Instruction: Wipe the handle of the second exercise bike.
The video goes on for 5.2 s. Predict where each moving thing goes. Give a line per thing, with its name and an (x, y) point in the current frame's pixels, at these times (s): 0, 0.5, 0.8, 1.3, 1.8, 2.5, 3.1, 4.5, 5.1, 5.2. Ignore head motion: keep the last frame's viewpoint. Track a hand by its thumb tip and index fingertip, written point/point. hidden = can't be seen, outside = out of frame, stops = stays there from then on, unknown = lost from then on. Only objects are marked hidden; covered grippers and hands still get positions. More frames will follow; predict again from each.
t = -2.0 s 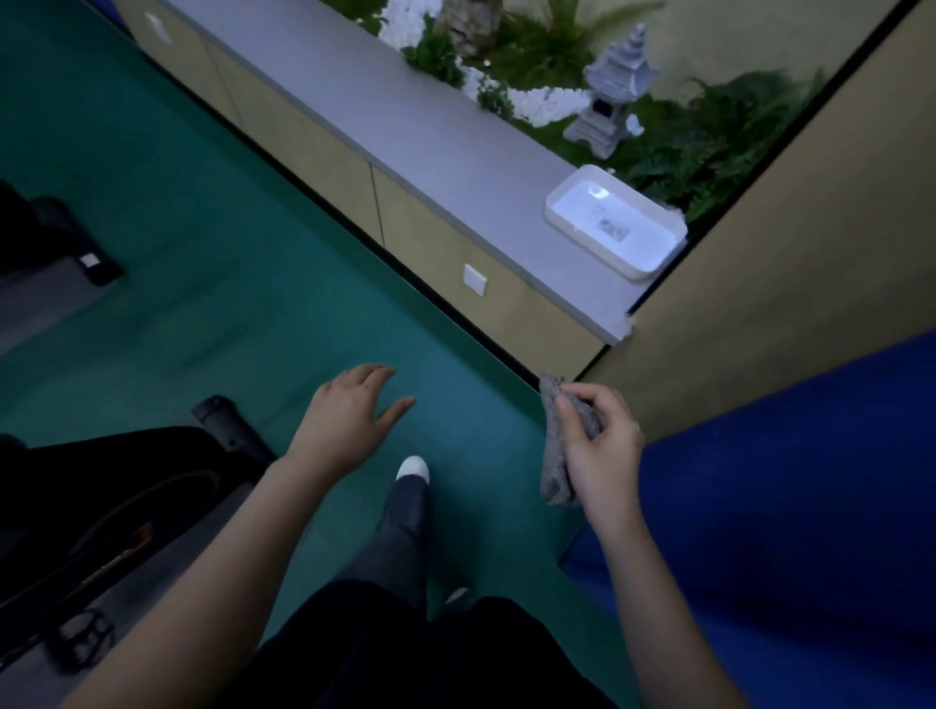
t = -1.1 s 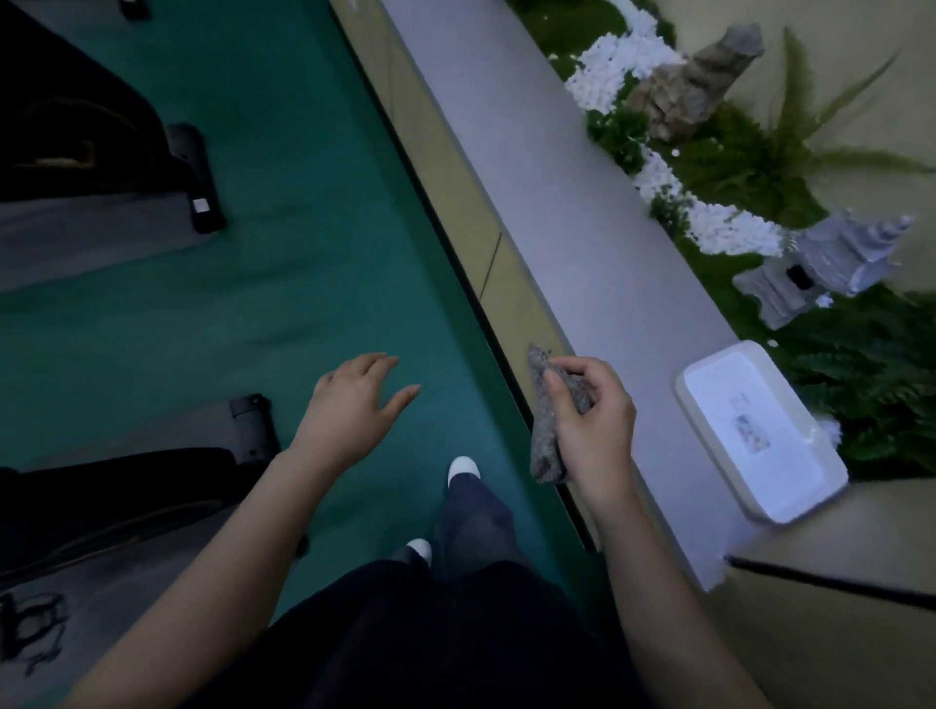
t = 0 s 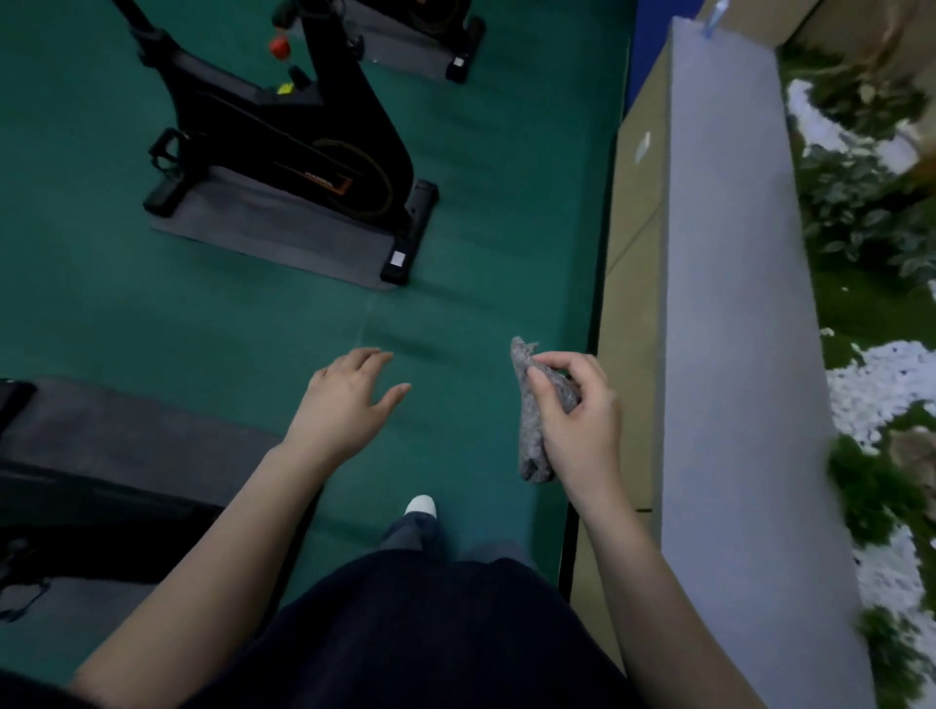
gray cleaning cloth: (535, 409) (460, 245) (468, 154) (339, 95) (113, 40) outside outside outside outside outside
left hand: (404, 383)/(386, 351) (330, 294)/(307, 290) (346, 218)/(323, 223) (249, 175)/(220, 186) (68, 136)/(34, 151) outside outside outside outside outside
right hand: (535, 371)/(531, 365) (449, 218)/(445, 213) (453, 134)/(448, 129) (319, 79)/(313, 75) (80, 25)/(67, 17) outside outside outside outside outside

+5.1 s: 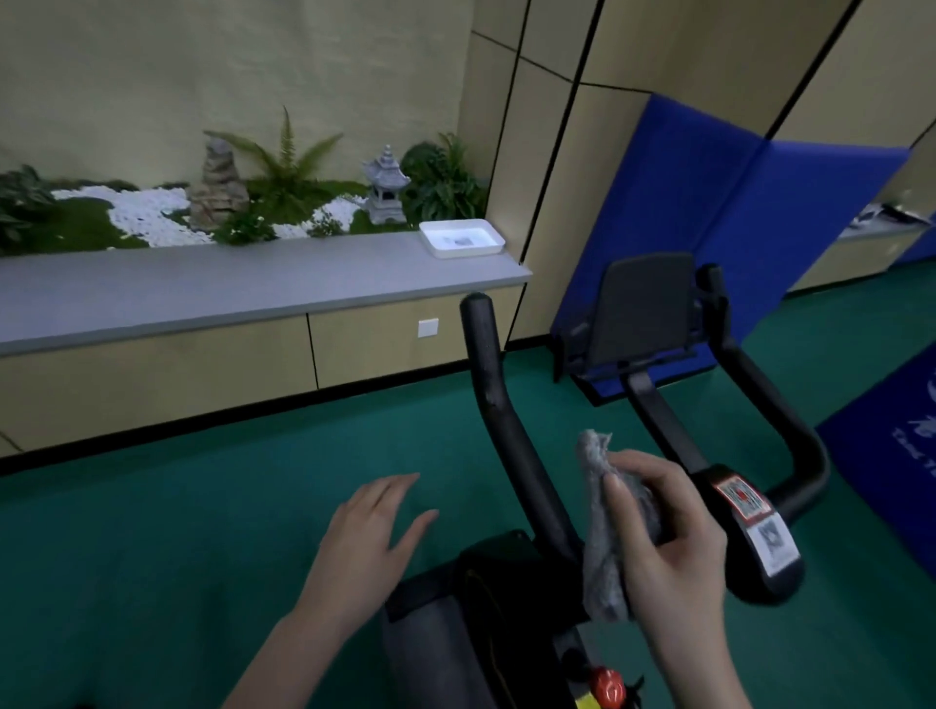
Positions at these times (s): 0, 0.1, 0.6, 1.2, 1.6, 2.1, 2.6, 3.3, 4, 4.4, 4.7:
gray cleaning cloth: (607, 526) (584, 491) (501, 319) (499, 317) (495, 367) (491, 374) (495, 384) (488, 363) (488, 383) (509, 311) (486, 314)
left hand: (432, 513)/(417, 467) (433, 482)/(420, 442) (474, 360)/(466, 329) (481, 362)/(466, 321) (479, 363)/(463, 322) (478, 367)/(465, 328) (485, 388)/(475, 359) (484, 395)/(476, 378) (478, 402)/(471, 384) (484, 379)/(466, 353) (488, 383)/(467, 351)
right hand: (609, 483)/(604, 470) (587, 447)/(578, 433) (492, 284)/(482, 276) (469, 274)/(466, 280) (499, 312)/(490, 320) (501, 344)/(496, 334) (490, 354)/(477, 350) (443, 357)/(441, 355) (453, 360)/(452, 366) (509, 266)/(498, 266) (487, 269)/(477, 277)

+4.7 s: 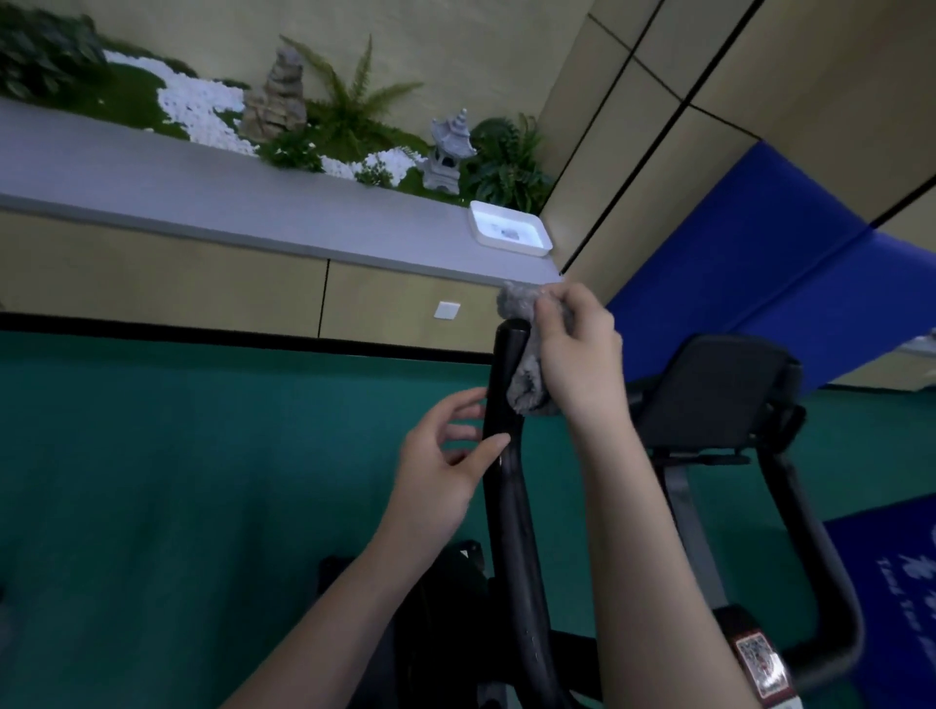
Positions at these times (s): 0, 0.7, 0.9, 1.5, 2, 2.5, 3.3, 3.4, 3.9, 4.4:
gray cleaning cloth: (526, 351) (519, 406) (513, 433) (517, 500) (522, 541) (531, 547) (538, 536) (538, 552) (537, 618) (520, 594)
left hand: (503, 434)/(491, 391) (499, 438)/(498, 395) (495, 439)/(496, 393) (521, 414)/(532, 392) (533, 391)/(527, 394) (531, 392)/(532, 393) (533, 434)/(527, 427) (531, 434)/(525, 429) (531, 437)/(518, 435) (538, 449)/(520, 443)
right hand: (545, 297)/(530, 303) (539, 353)/(510, 355) (534, 375)/(508, 386) (539, 460)/(530, 441) (533, 496)/(516, 476) (536, 506)/(517, 488) (543, 485)/(523, 468) (540, 502)/(523, 486) (537, 564)/(517, 548) (504, 567)/(487, 557)

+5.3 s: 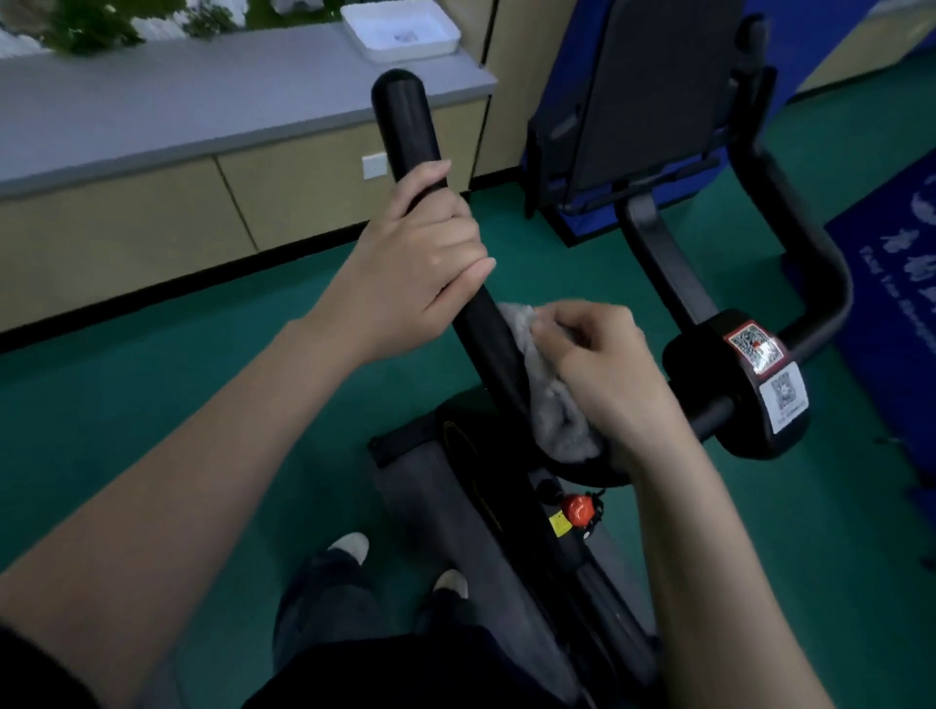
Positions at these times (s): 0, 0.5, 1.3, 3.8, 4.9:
gray cleaning cloth: (550, 386) (552, 405) (554, 459) (564, 478) (630, 435)
left hand: (487, 243)/(464, 266) (484, 237)/(466, 264) (494, 249)/(468, 272) (544, 354)/(519, 349) (556, 344)/(526, 351)
right hand: (539, 327)/(539, 362) (548, 337)/(528, 354) (575, 448)/(591, 436) (621, 500)/(635, 495) (625, 413)/(615, 415)

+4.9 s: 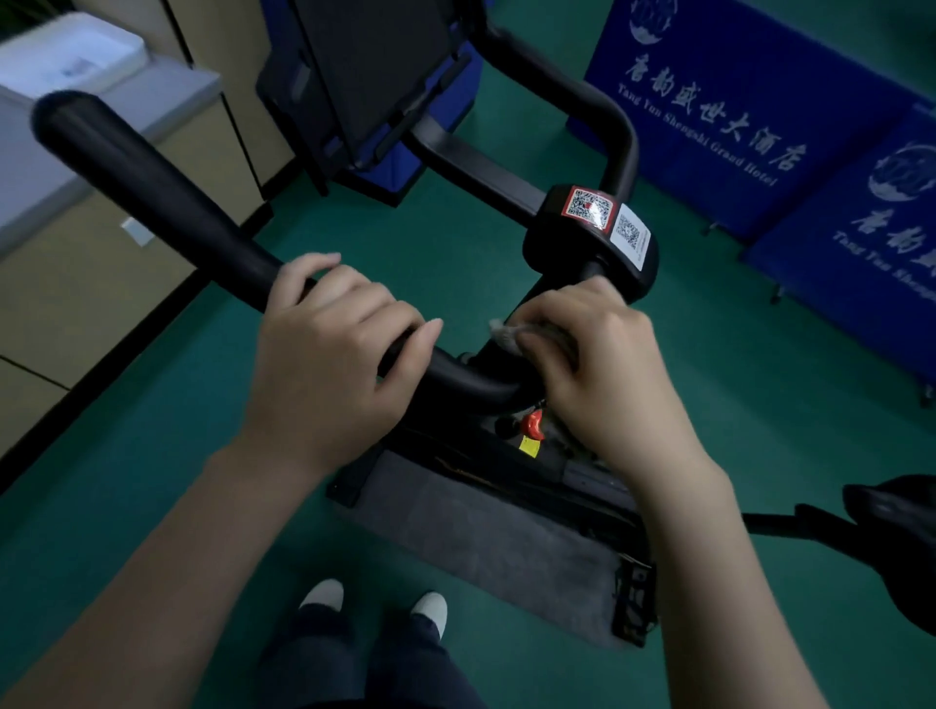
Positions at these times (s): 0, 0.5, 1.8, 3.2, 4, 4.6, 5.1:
gray cleaning cloth: (538, 345) (584, 321) (582, 350) (542, 462) (562, 351) (564, 387) (570, 372)
left hand: (427, 306)/(406, 328) (468, 314)/(435, 371) (465, 313)/(437, 366) (515, 331)/(484, 371) (480, 325)/(463, 361) (470, 335)/(455, 370) (473, 340)/(456, 368)
right hand: (523, 329)/(517, 336) (580, 287)/(568, 275) (597, 317)/(600, 314) (560, 403)/(554, 401) (517, 325)/(508, 334) (528, 347)/(520, 353) (568, 338)/(556, 325)

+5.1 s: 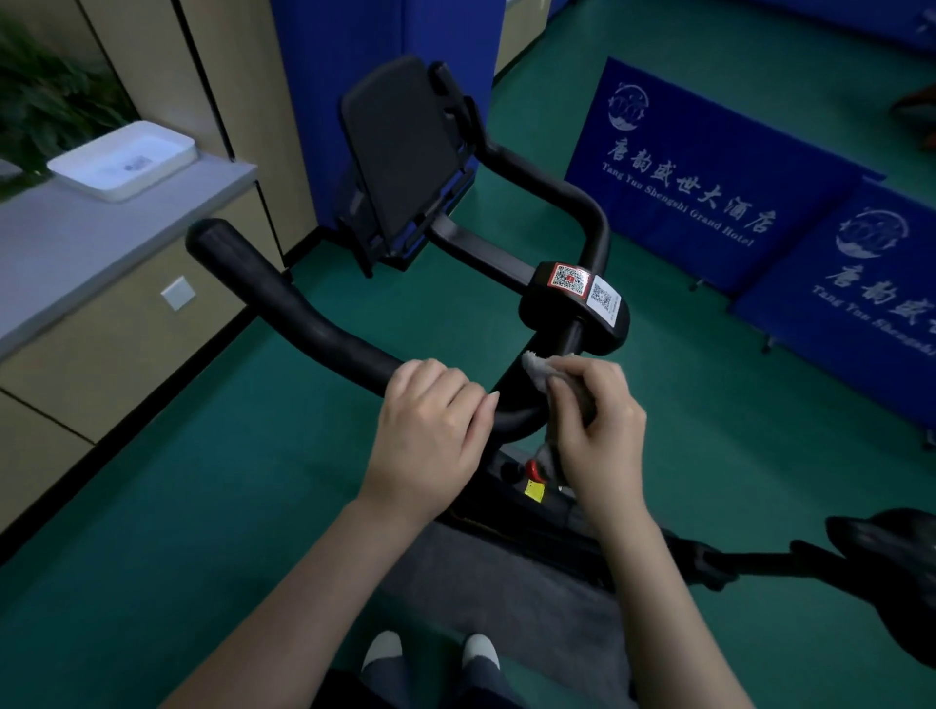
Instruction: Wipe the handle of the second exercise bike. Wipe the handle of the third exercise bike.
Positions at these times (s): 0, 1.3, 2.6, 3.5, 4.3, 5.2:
gray cleaning cloth: (557, 406) outside hidden hidden hidden hidden
left hand: (481, 382)/(468, 405) outside unknown
right hand: (555, 380)/(545, 370) outside unknown

